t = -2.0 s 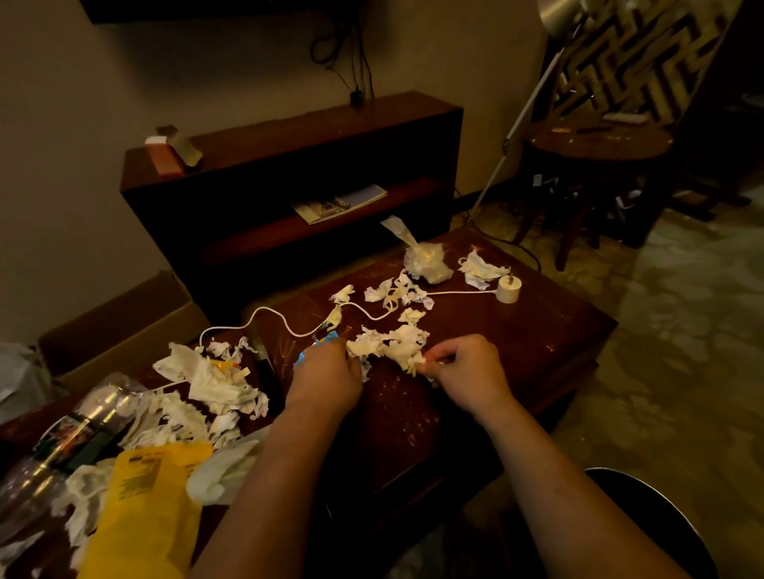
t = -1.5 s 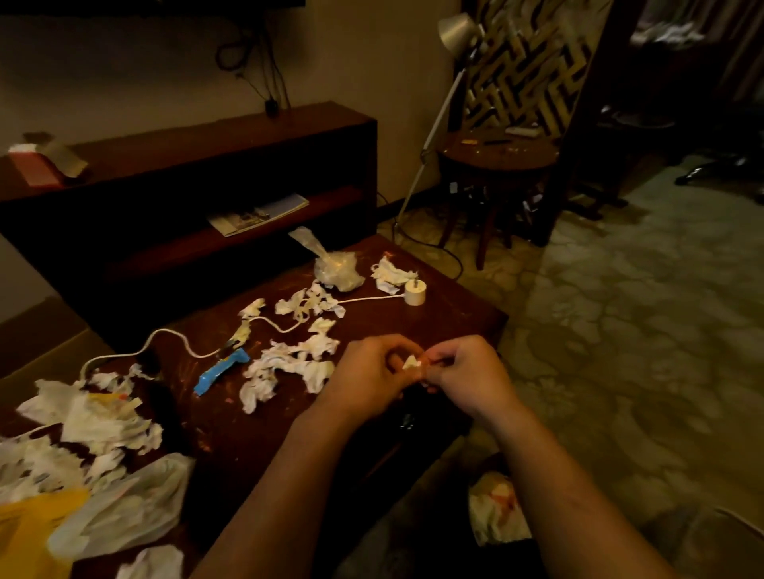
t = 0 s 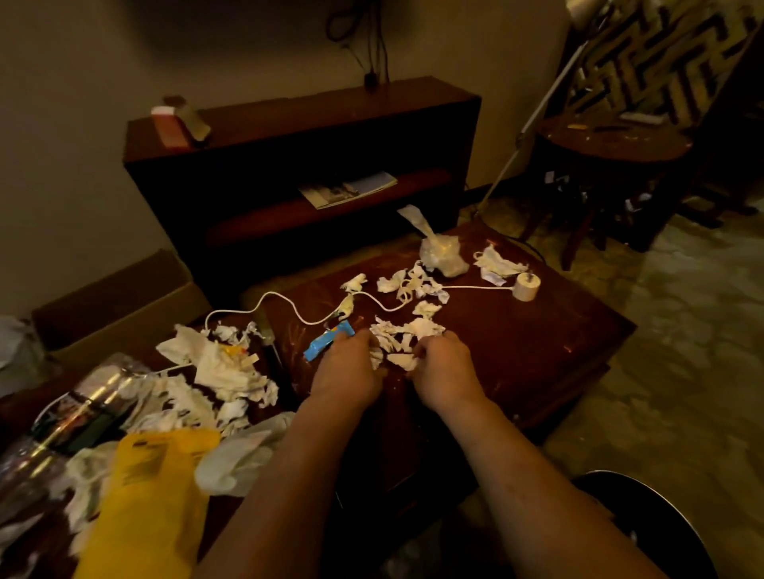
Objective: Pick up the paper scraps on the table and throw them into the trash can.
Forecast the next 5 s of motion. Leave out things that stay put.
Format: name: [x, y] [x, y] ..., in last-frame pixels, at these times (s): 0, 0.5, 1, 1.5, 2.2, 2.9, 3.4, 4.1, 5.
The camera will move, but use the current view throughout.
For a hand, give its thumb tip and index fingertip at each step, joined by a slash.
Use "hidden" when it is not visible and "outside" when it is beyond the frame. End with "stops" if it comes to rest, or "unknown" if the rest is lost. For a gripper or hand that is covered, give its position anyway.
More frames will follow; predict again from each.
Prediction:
small white paper scrap: [403, 361] [454, 349] [639, 441] hidden hidden hidden hidden hidden hidden
crumpled white paper scrap: [376, 356] [376, 356] [376, 356] [376, 356] [409, 361] [510, 368] hidden hidden hidden
long crumpled white paper scrap: [423, 327] [423, 327] [423, 327] [423, 327] [423, 327] [423, 327] [423, 327] [423, 327] [396, 345]
left hand: [383, 369]/[375, 341] [425, 335]/[433, 333] [653, 453]/[654, 439] [675, 497]/[674, 485] [373, 417]/[361, 396] [492, 401]/[476, 377] [690, 491]/[701, 470] [493, 409]/[499, 405] [385, 379]/[382, 348]
right hand: [414, 364]/[413, 350] [462, 345]/[460, 341] [666, 451]/[684, 458] [684, 492]/[683, 472] [390, 384]/[397, 340] [515, 383]/[520, 376] [680, 474]/[687, 466] [513, 382]/[515, 387] [413, 354]/[403, 346]

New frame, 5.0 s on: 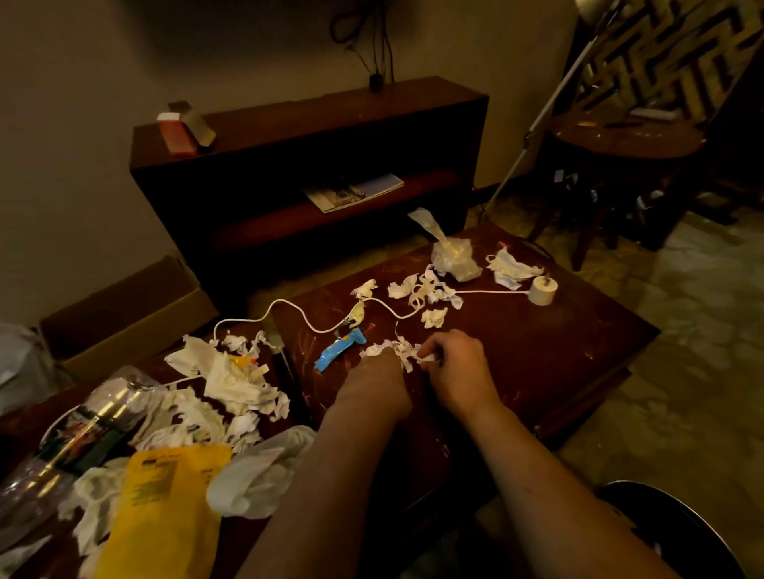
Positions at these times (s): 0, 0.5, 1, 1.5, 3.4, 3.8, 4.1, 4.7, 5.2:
long crumpled white paper scrap: [409, 353] [444, 335] [520, 330] [701, 432] hidden hidden hidden hidden hidden
crumpled white paper scrap: [380, 349] [380, 349] [380, 349] [380, 349] [380, 349] [380, 349] [380, 349] [388, 346] [506, 378]
left hand: [400, 390]/[396, 357] [437, 389]/[432, 369] [510, 370]/[491, 327] [702, 431]/[693, 439] [662, 504]/[680, 496] [604, 461]/[605, 460] [467, 415]/[474, 421] [387, 393]/[382, 389] [499, 361]/[517, 368]
right hand: [427, 362]/[417, 354] [462, 352]/[462, 344] [550, 348]/[545, 338] [759, 474]/outside [728, 517]/[733, 513] [622, 436]/[618, 443] [476, 385]/[480, 377] [391, 369]/[394, 348] [510, 392]/[509, 382]

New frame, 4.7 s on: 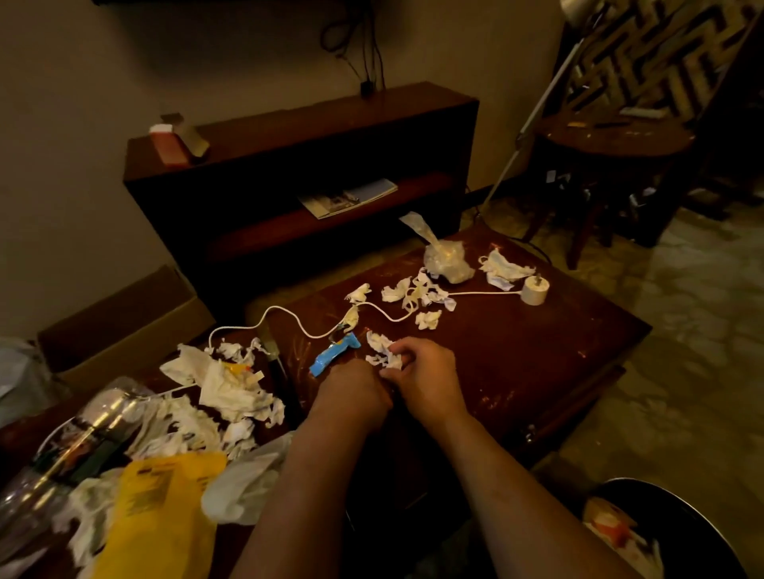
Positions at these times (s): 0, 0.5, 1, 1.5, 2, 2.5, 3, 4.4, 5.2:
crumpled white paper scrap: [382, 350] [503, 379] [682, 486] hidden hidden hidden hidden hidden hidden
thin twisted paper strip: hidden [394, 363] [394, 363] [394, 363] [394, 363] [401, 356] [417, 354] hidden hidden
left hand: [381, 396]/[376, 393] [491, 361]/[508, 367] [671, 486]/[682, 496] [663, 505]/[656, 492] [390, 374]/[374, 346] [382, 355]/[393, 348] [401, 354]/[409, 345] [745, 505]/outside [637, 466]/[645, 455]
right hand: [385, 372]/[388, 351] [502, 392]/[501, 382] [686, 486]/[705, 479] [677, 474]/[684, 468] [412, 367]/[411, 350] [435, 357]/[425, 334] [424, 360]/[423, 352] [758, 527]/[760, 538] [629, 443]/[641, 447]

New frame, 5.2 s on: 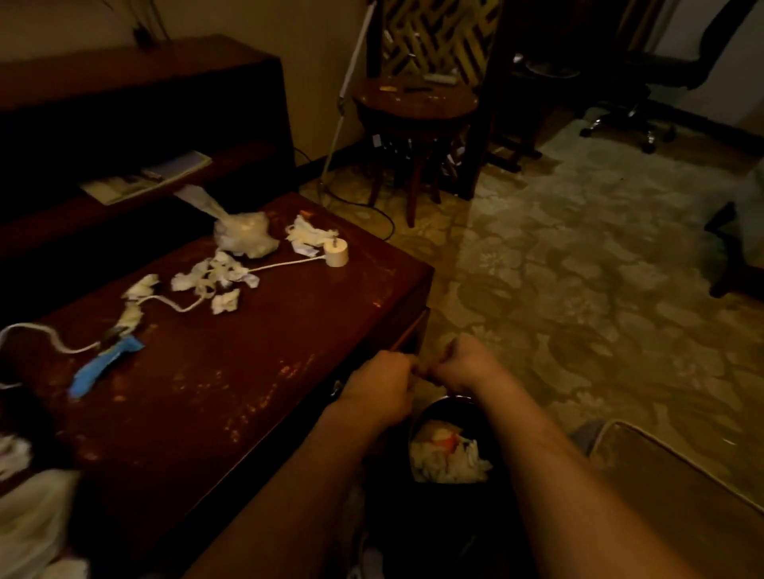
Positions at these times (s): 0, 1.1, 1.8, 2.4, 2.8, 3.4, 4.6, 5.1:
small cream paper wad: [226, 302] [281, 324] [476, 431] hidden hidden hidden hidden hidden
torn white paper scrap: [238, 273] [238, 273] [238, 273] [238, 273] [238, 273] [238, 273] [262, 297] [475, 382]
left hand: [417, 391]/[425, 379] [263, 316]/[253, 279] [483, 435]/[487, 413] [396, 355]/[409, 350] [234, 321]/[229, 297] [218, 328]/[184, 305] [261, 297]/[258, 286] [482, 390]/[481, 387]
right hand: [421, 372]/[431, 373] [281, 318]/[274, 312] [487, 421]/[492, 399] [399, 337]/[405, 338] [252, 328]/[250, 299] [232, 308]/[231, 260] [281, 300]/[277, 297] [484, 405]/[486, 401]

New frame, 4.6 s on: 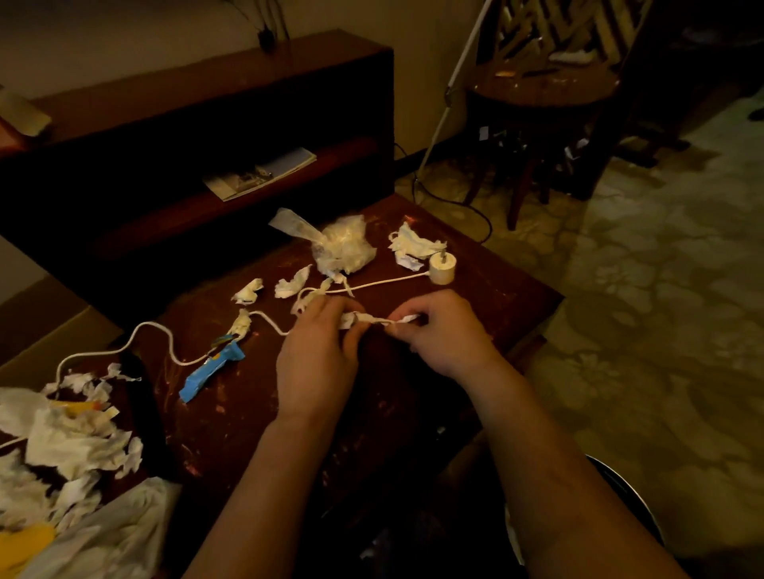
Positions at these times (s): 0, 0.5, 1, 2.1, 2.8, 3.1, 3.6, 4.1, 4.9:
torn white paper scrap: [365, 319] [622, 458] [640, 553] hidden hidden hidden hidden hidden hidden
blue wrapper: [210, 370] hidden hidden [244, 362] [422, 326] [625, 434] [630, 546] hidden hidden
left hand: [366, 321]/[363, 307] [635, 474]/[632, 469] [621, 520]/[629, 490] [238, 372]/[220, 353] [408, 355]/[416, 339] [609, 462]/[597, 436] [620, 531]/[628, 504] [435, 398]/[460, 400] [237, 361]/[213, 336]
right hand: [387, 326]/[383, 322] [636, 494]/[636, 486] [647, 512]/[637, 491] [256, 360]/[240, 357] [417, 337]/[419, 335] [625, 454]/[632, 445] [641, 509]/[640, 511] [458, 391]/[457, 395] [232, 353]/[231, 310]

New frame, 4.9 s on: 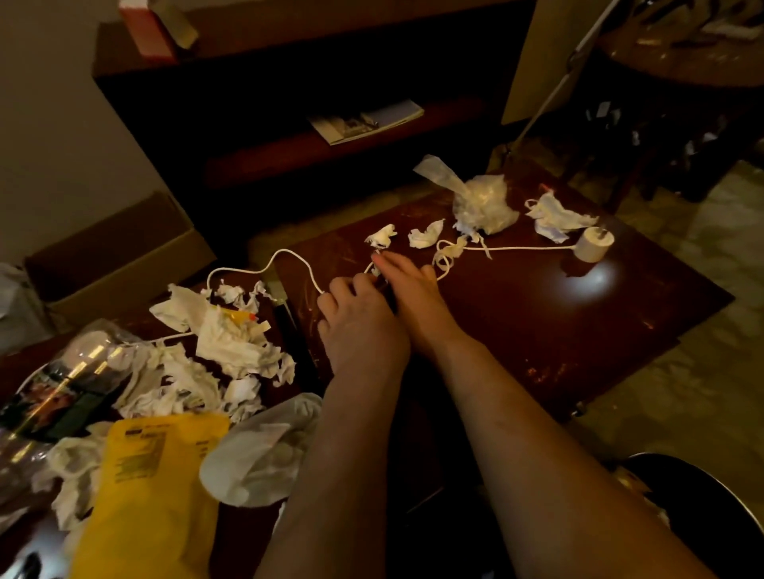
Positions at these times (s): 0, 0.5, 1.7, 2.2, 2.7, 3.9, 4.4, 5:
yellowish paper scrap: [375, 270] [443, 300] hidden hidden hidden hidden hidden hidden
narrow cream paper strip: [454, 248] [454, 248] [454, 248] [454, 248] [446, 254] [472, 266] [590, 300] hidden
left hand: [391, 300]/[364, 272] [439, 302]/[441, 275] [709, 462]/[710, 441] [475, 315]/[465, 278] [444, 286]/[435, 267] [451, 271]/[437, 257] [600, 305]/[606, 304] outside
right hand: [376, 293]/[376, 250] [447, 302]/[431, 305] [758, 484]/[762, 473] [511, 300]/[506, 276] [451, 284]/[458, 241] [480, 270]/[478, 273] [606, 307]/[610, 306] outside

